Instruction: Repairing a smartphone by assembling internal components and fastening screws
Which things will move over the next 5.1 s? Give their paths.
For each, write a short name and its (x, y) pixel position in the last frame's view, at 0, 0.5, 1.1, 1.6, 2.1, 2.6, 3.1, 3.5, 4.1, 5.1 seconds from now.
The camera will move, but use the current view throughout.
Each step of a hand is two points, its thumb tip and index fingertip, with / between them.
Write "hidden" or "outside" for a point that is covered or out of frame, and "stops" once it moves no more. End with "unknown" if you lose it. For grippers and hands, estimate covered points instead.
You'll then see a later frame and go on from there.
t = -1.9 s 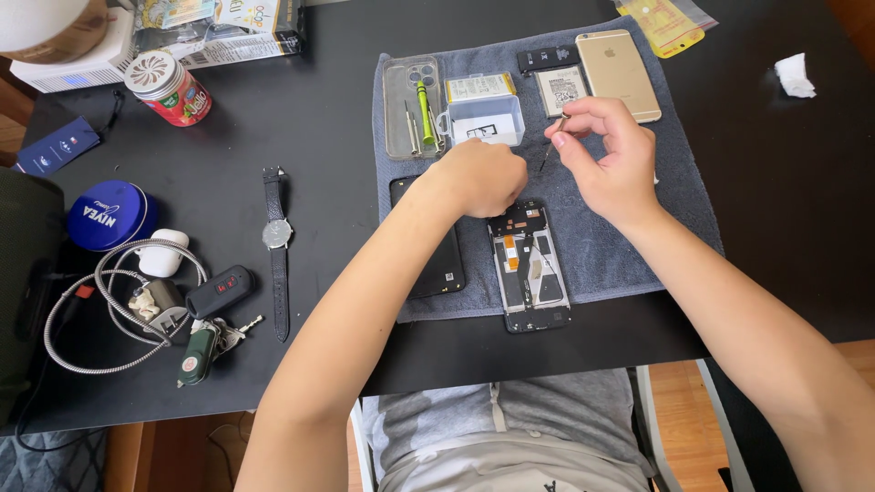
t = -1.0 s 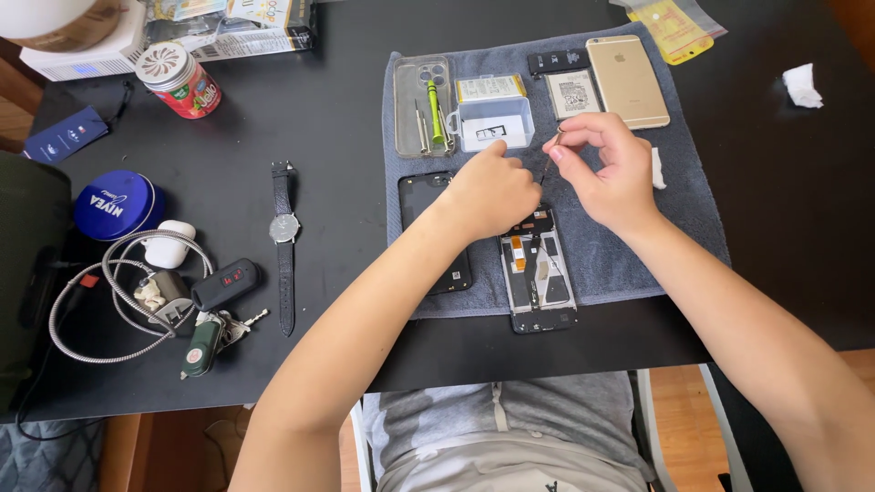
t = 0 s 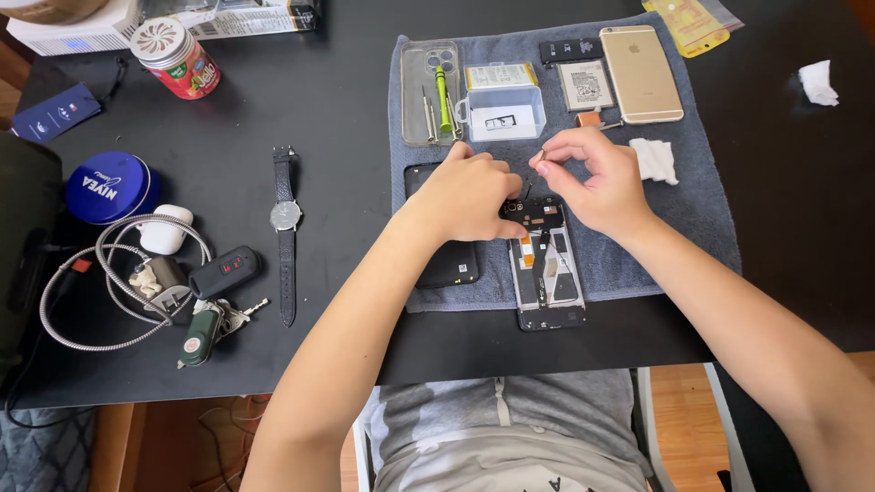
small metal precision screwdriver: (535, 174) (536, 175) (536, 175) (536, 176) (537, 176) (536, 174) (550, 158) (560, 149) (584, 132) (580, 135)
left hand: (520, 236)/(505, 203) (521, 235)/(504, 202) (522, 235)/(506, 203) (521, 235)/(505, 202) (521, 235)/(505, 203) (521, 235)/(505, 203) (525, 213)/(513, 200) (526, 194)/(520, 196) (525, 190)/(526, 183) (512, 199)/(520, 212)
right hand: (536, 162)/(545, 147) (538, 162)/(546, 149) (537, 163)/(548, 151) (536, 163)/(542, 149) (538, 162)/(547, 149) (536, 162)/(543, 146) (554, 144)/(566, 126) (562, 139)/(574, 119) (593, 121)/(610, 100) (591, 121)/(607, 100)

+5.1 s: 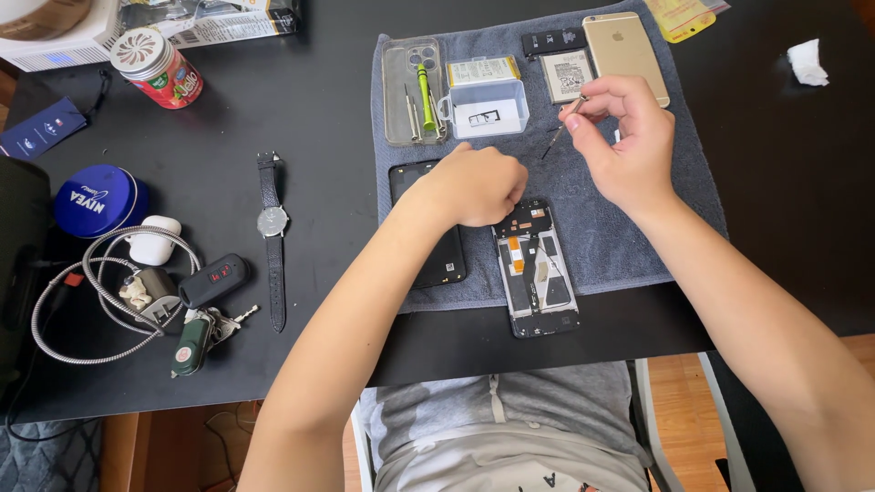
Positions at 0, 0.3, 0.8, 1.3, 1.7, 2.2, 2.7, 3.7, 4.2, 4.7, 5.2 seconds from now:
small metal precision screwdriver: (562, 128) (563, 129) (567, 126) (567, 125) (569, 124) (572, 124) (571, 126) (552, 142) (524, 176) (536, 167) (537, 164)
opened black smartphone with exposed internals: (533, 268) (533, 268) (533, 268) (533, 268) (533, 268) (533, 268) (533, 268) (533, 268) (529, 272) (517, 245) (512, 238)
left hand: (498, 196)/(508, 208) (512, 208)/(514, 188) (516, 220)/(506, 200) (516, 214)/(499, 198) (520, 220)/(504, 195) (510, 194)/(495, 178) (460, 102)/(475, 87) (487, 211)/(486, 187) (510, 249)/(498, 209) (495, 219)/(488, 187) (490, 212)/(485, 179)
right hand: (572, 114)/(586, 93) (573, 114)/(587, 93) (577, 111)/(590, 91) (578, 111)/(592, 89) (580, 110)/(594, 89) (585, 109)/(598, 87) (582, 112)/(595, 89) (553, 129)/(565, 109) (521, 166)/(529, 150) (534, 157)/(541, 144) (540, 155)/(545, 145)

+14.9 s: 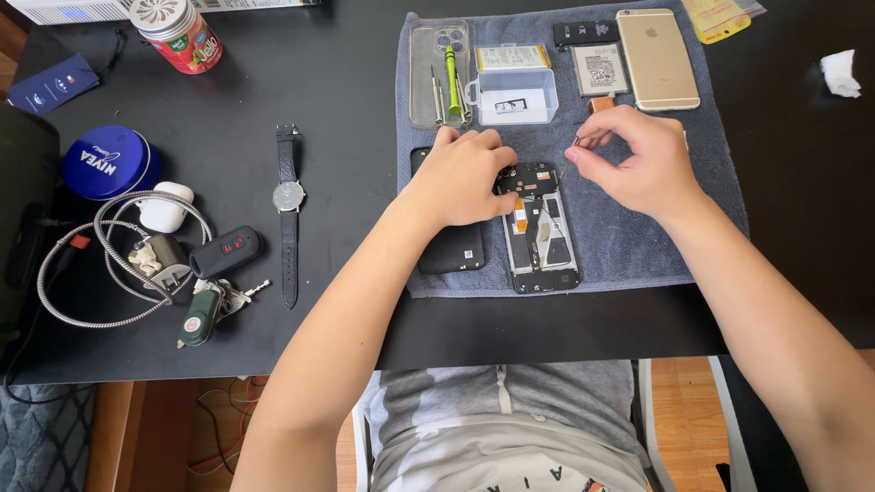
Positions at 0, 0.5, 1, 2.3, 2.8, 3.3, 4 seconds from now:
small metal precision screwdriver: (569, 157) (568, 157) (566, 158) (581, 148) (595, 135) stops
left hand: (511, 200)/(509, 169) (511, 200)/(510, 169) (511, 200)/(510, 169) (540, 193)/(536, 190) (564, 183)/(566, 192) (564, 184)/(567, 193) (553, 181)/(563, 179)
right hand: (573, 146)/(582, 138) (572, 148)/(580, 137) (567, 152)/(578, 137) (584, 139)/(585, 116) (595, 126)/(596, 105) stops

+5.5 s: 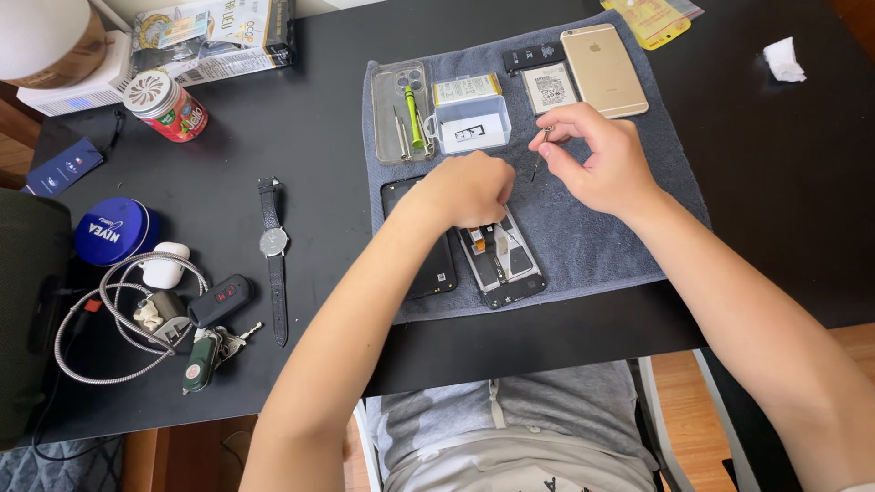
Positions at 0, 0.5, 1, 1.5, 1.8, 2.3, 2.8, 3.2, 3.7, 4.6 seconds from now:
small metal precision screwdriver: (540, 154) (539, 155) (539, 157) (540, 155) (541, 156) (542, 156) (537, 158) (523, 165) (518, 171) (512, 181)
opened black smartphone with exposed internals: (498, 249) (498, 249) (497, 246) (497, 246) (497, 246) (497, 246) (497, 246) (493, 245) (511, 249) (517, 246)
left hand: (494, 208)/(497, 204) (497, 200)/(497, 198) (497, 201)/(505, 205) (490, 174)/(484, 164) (446, 120)/(453, 115) (444, 123)/(460, 116) (469, 189)/(463, 175) (463, 226)/(463, 190) (490, 223)/(488, 189) (493, 219)/(486, 178)
right hand: (542, 145)/(538, 126) (541, 146)/(536, 127) (541, 144)/(536, 126) (542, 145)/(539, 126) (547, 146)/(541, 128) (548, 146)/(542, 128) (538, 147)/(537, 130) (525, 152)/(530, 139) (517, 159)/(523, 145) (513, 173)/(515, 161)

